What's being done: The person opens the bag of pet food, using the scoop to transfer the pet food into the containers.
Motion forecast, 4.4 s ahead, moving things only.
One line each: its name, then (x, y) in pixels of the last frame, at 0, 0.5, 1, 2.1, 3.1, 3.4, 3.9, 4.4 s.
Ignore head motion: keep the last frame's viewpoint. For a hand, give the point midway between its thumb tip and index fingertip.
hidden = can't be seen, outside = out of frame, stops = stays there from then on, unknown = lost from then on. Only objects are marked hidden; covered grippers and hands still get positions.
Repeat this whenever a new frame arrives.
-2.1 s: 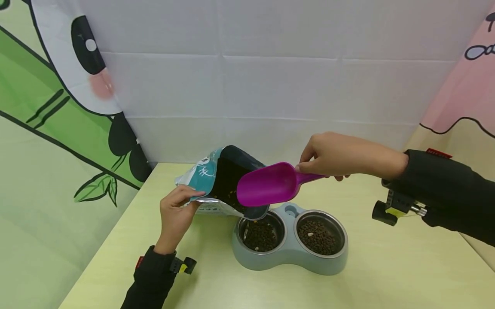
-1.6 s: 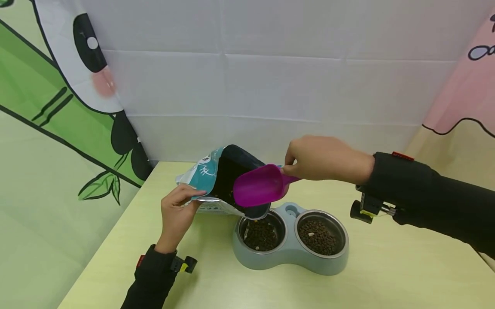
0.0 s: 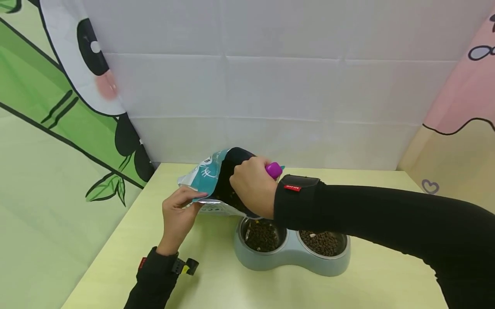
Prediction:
teal and white pet food bag: (223, 183) (226, 175) (226, 178) (227, 179) (232, 174) stops
magenta plastic scoop: (267, 173) (260, 167) (265, 172) (244, 185) (254, 175) (257, 177) (262, 177) (265, 174)
left hand: (198, 195) (207, 186) (203, 190) (202, 191) (210, 187) stops
right hand: (249, 187) (247, 184) (244, 182) (244, 180) (255, 172) (261, 175) (272, 174) (275, 173)

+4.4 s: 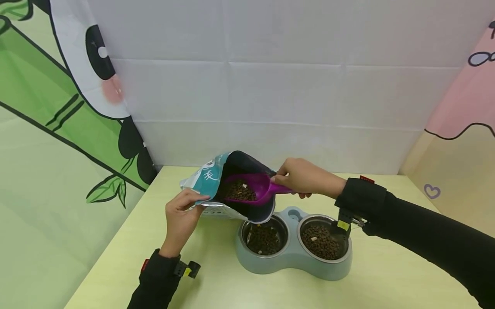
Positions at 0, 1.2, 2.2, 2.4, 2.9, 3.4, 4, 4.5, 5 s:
magenta plastic scoop: (261, 188) (272, 183) (301, 180) (311, 179) (335, 183) (341, 191) (330, 203) (321, 206) (318, 209)
right hand: (270, 188) (283, 179) (315, 176) (324, 174) (349, 181) (353, 189) (342, 199) (331, 201) (323, 202)

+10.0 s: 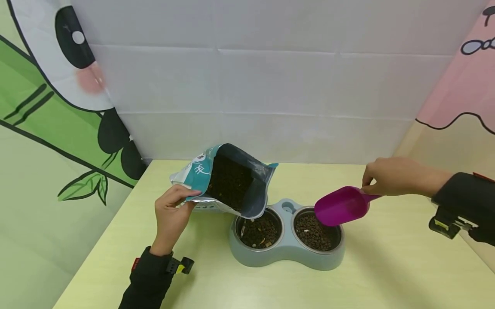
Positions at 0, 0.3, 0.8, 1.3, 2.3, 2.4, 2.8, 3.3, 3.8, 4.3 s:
teal and white pet food bag: (220, 180) (214, 185) (214, 185) (217, 182) (218, 160) (217, 159) (217, 156) (216, 152) (214, 150) (213, 149)
magenta plastic scoop: (350, 204) (348, 218) (348, 212) (348, 210) (357, 183) (357, 181) (356, 189) (351, 195) (345, 199) (344, 200)
left hand: (193, 192) (186, 197) (186, 197) (186, 191) (186, 153) (185, 152) (184, 145) (183, 134) (181, 126) (179, 122)
right hand: (354, 195) (355, 209) (360, 210) (364, 211) (367, 196) (367, 195) (364, 202) (357, 206) (352, 212) (351, 216)

